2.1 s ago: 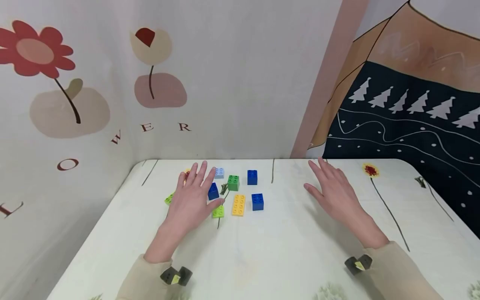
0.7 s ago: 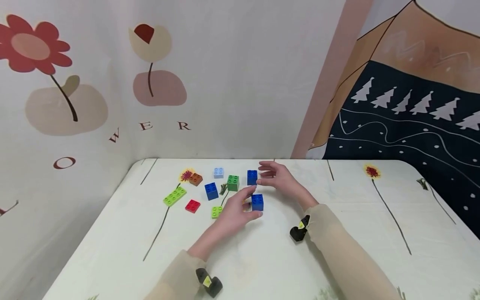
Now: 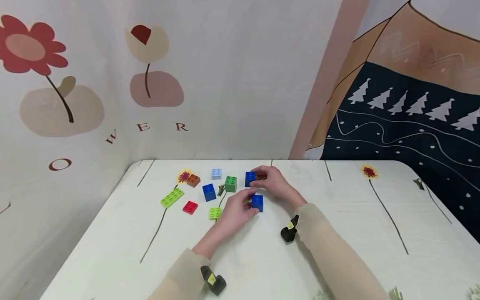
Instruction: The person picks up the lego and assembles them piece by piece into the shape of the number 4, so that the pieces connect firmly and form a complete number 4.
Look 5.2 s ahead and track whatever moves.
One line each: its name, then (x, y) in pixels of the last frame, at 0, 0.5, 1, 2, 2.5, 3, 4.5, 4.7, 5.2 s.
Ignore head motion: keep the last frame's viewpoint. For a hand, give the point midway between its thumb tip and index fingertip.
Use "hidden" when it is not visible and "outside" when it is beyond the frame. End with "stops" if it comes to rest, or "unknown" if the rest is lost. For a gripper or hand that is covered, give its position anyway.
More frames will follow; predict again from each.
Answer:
blue square lego brick: (251, 178) (261, 181) (274, 191) (280, 209) stops
blue square lego brick: (257, 203) (258, 203) (258, 204) (251, 195) (266, 198) (273, 198) (277, 198) stops
left hand: (251, 199) (252, 201) (251, 202) (244, 194) (259, 197) (267, 196) (271, 196) stops
right hand: (244, 179) (254, 180) (268, 190) (275, 209) stops

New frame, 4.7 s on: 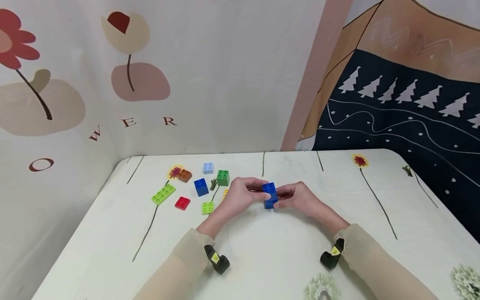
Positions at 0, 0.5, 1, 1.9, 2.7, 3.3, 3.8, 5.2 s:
long yellow lego plate: (226, 193) (226, 193) (226, 193) (226, 193) (226, 193) (226, 193) (224, 200) (236, 195)
left hand: (264, 190) (264, 189) (266, 189) (267, 189) (231, 177) (222, 190) (225, 195) (229, 196)

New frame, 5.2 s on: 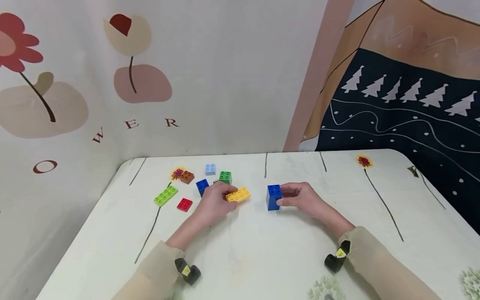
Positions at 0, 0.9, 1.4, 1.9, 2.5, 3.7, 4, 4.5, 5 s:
long yellow lego plate: (239, 196) (263, 188) (267, 190) stops
left hand: (232, 197) (254, 191) (259, 191) (261, 191) (263, 189) (266, 188) (267, 189) (266, 188) (230, 188)

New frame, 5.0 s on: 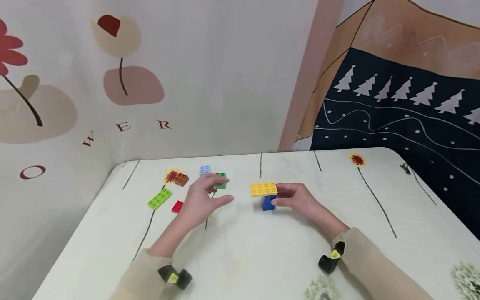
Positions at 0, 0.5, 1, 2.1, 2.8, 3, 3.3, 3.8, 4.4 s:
left hand: (225, 190) (201, 192) (187, 190) (190, 196) (189, 195) (189, 195) (186, 195) (177, 197) (168, 196)

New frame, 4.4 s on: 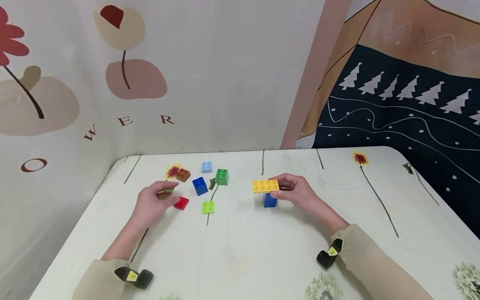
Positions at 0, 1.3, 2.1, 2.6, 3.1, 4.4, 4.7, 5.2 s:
long lime green lego plate: (165, 193) (163, 192) (168, 185) (184, 179) (208, 178) (253, 183) (253, 182) (258, 183)
left hand: (170, 192) (154, 192) (158, 186) (174, 178) (196, 177) (240, 182) (239, 182) (246, 184)

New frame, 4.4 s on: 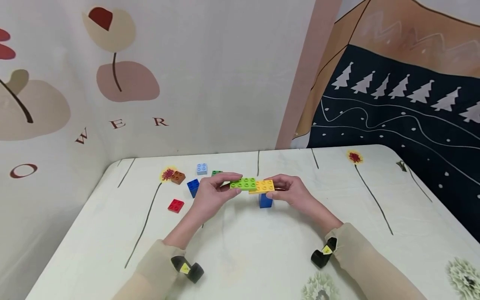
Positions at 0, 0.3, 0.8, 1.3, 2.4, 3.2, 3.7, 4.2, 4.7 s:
left hand: (234, 183) (234, 183) (240, 185) (243, 184) (245, 186) (244, 185) (218, 183) (194, 199) (199, 205)

